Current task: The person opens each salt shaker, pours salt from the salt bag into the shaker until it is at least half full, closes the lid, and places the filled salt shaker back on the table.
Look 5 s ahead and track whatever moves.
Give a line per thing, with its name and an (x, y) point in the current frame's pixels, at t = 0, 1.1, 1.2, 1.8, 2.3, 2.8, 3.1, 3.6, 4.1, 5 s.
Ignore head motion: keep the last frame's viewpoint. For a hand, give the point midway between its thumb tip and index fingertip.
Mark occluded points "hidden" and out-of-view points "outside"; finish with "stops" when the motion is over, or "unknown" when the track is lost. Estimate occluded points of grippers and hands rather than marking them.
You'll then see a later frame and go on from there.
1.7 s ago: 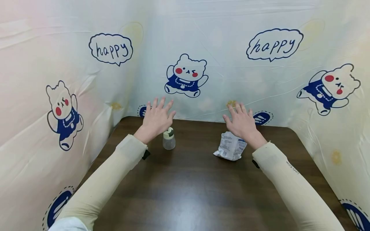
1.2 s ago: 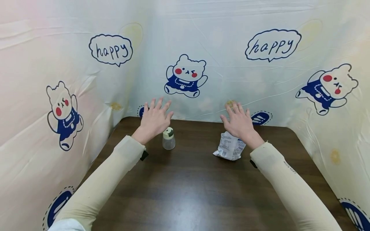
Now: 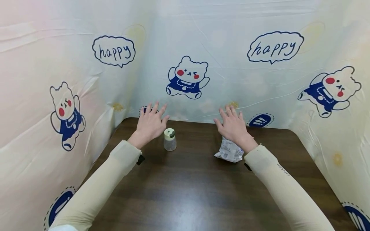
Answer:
left hand: (162, 110) (158, 115) (157, 116) (157, 119) unknown

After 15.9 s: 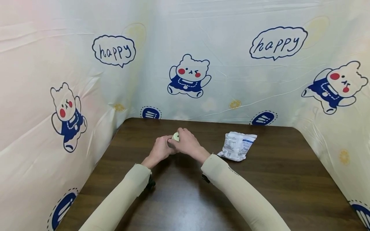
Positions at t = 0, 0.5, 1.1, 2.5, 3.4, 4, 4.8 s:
pale green shaker lid: (176, 137) (176, 138) (175, 139) (176, 138) (177, 139) (179, 139) (187, 149)
right hand: (168, 138) (166, 138) (166, 138) (168, 138) (169, 138) (172, 139) (179, 148)

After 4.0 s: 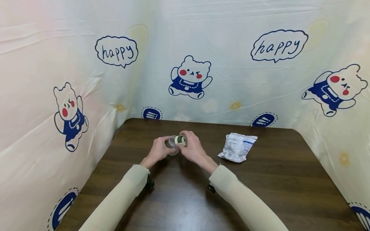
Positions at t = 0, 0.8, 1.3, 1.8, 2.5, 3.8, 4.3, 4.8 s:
pale green shaker lid: (180, 140) (188, 149) (194, 153) (199, 157) (211, 168) (222, 183) (224, 186) (225, 188)
right hand: (173, 140) (180, 148) (186, 151) (192, 156) (202, 168) (213, 182) (215, 185) (215, 187)

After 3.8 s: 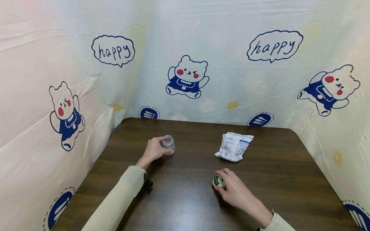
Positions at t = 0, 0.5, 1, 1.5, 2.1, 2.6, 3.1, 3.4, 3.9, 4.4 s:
pale green shaker lid: (219, 182) (220, 185) (221, 187) (221, 188) (223, 189) (224, 190) stops
left hand: (165, 146) (164, 145) (164, 145) (163, 145) (157, 144) (160, 153) (172, 155) (177, 157) (189, 152) (202, 146)
right hand: (210, 181) (211, 184) (212, 186) (212, 188) (215, 189) (215, 190) (216, 192) (214, 192) (219, 181) (228, 173)

